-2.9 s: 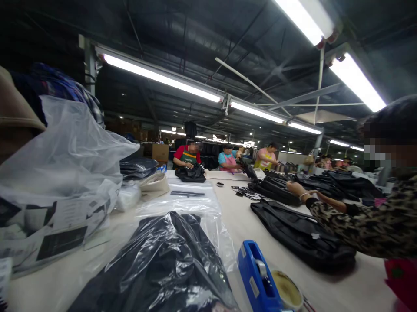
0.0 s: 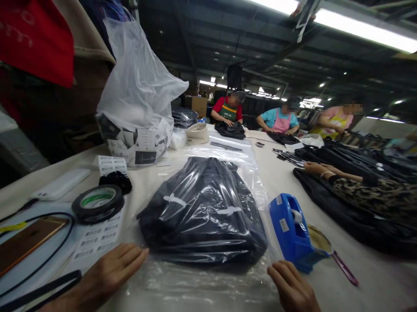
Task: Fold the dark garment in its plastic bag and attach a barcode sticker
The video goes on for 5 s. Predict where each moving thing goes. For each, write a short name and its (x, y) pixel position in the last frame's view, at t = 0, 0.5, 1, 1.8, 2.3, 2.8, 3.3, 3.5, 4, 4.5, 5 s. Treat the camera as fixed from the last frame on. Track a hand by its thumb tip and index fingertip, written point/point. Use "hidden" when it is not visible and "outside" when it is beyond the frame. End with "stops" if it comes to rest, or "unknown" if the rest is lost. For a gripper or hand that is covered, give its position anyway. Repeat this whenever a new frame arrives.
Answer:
left hand: (129, 259)/(150, 258) (126, 251)/(143, 251) unknown
right hand: (279, 277)/(265, 272) (273, 275)/(269, 288) (271, 278)/(264, 288) (297, 293)/(291, 281) outside/(253, 296) (241, 298)/(232, 258) (251, 288)/(234, 275) (250, 291)/(235, 275) (248, 285)/(238, 273) (244, 294)/(240, 280) (251, 275)/(239, 272)

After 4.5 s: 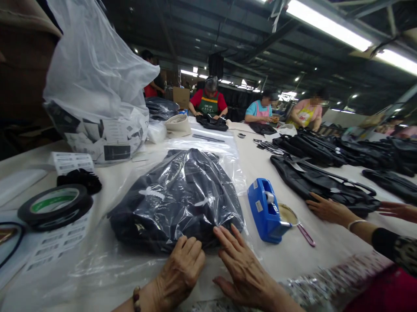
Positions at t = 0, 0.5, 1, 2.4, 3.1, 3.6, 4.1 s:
left hand: (198, 258)/(205, 261) (203, 260)/(206, 254) (204, 239)/(204, 251) (206, 237)/(202, 244) (209, 242)/(203, 248) (203, 236)/(200, 245) (203, 237)/(202, 244)
right hand: (223, 271)/(219, 260) (228, 253)/(218, 253) (228, 244)/(224, 246) (241, 229)/(242, 238) (252, 222)/(258, 233) (252, 219)/(255, 230) (286, 208)/(284, 218)

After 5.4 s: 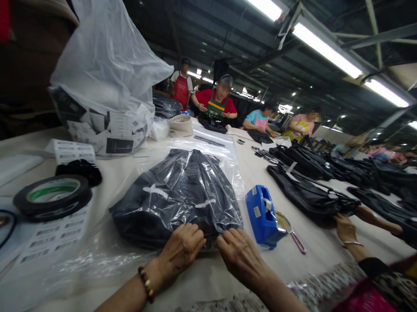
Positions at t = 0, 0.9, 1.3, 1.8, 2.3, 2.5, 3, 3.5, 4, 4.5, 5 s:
left hand: (203, 239)/(199, 246) (205, 234)/(201, 244) (205, 234)/(200, 244) (205, 234)/(201, 243) (205, 235)/(200, 243) (205, 236)/(201, 244) (216, 224)/(218, 226) unknown
right hand: (225, 246)/(222, 255) (219, 234)/(221, 234) (223, 230)/(222, 233) (224, 225)/(225, 223) (223, 237)/(223, 237) (224, 237)/(222, 233) (220, 237)/(218, 234) unknown

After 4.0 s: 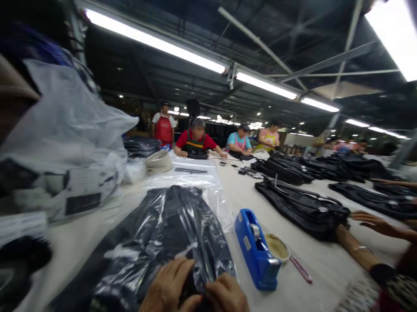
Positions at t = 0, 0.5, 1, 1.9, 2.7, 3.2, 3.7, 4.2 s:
dark garment in clear plastic bag: (163, 251) (156, 258) (154, 258) (158, 260) (162, 254) hidden hidden (149, 263)
left hand: (187, 305)/(188, 266) outside outside outside outside unknown
right hand: (210, 289)/(206, 289) (207, 294)/(205, 285) (212, 293)/(210, 280) (218, 286)/(218, 271) (237, 273)/(238, 260) (264, 240)/(266, 251) (278, 280)/(278, 287) outside

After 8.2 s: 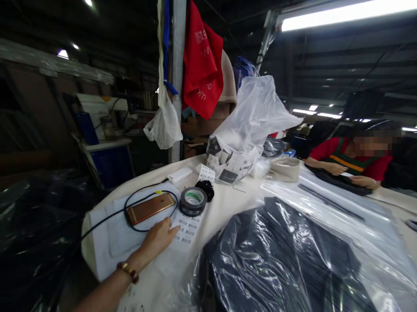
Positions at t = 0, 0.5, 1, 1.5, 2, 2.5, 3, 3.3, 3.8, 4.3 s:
barcode sticker: hidden hidden hidden hidden (186, 220) (196, 234) (232, 296) (284, 269) (289, 257) (312, 227)
left hand: (176, 227)/(172, 230) (175, 247)/(169, 238) (178, 233)/(174, 237) (176, 236)/(182, 228) (178, 238)/(185, 228) (179, 222)/(183, 231) (241, 245)/(233, 255) (270, 236)/(261, 250) (290, 247)/(278, 254) (317, 226)/(308, 226)

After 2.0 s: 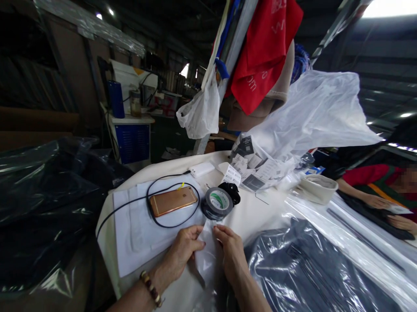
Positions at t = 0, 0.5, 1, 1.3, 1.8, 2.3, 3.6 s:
sheet of barcode stickers: (207, 243) (210, 235) (210, 235) (210, 235) (210, 235) hidden hidden
barcode sticker: (214, 227) (245, 264) outside outside outside (368, 277) (355, 300)
left hand: (205, 247)/(211, 236) (221, 239)/(221, 249) (308, 301)/(288, 304) (354, 302)/(325, 307) (360, 311)/outside (379, 281)/(361, 274) (354, 294)/(350, 296)
right hand: (215, 227)/(212, 229) (258, 273)/(258, 270) outside outside outside outside/(317, 283) outside/(316, 281)

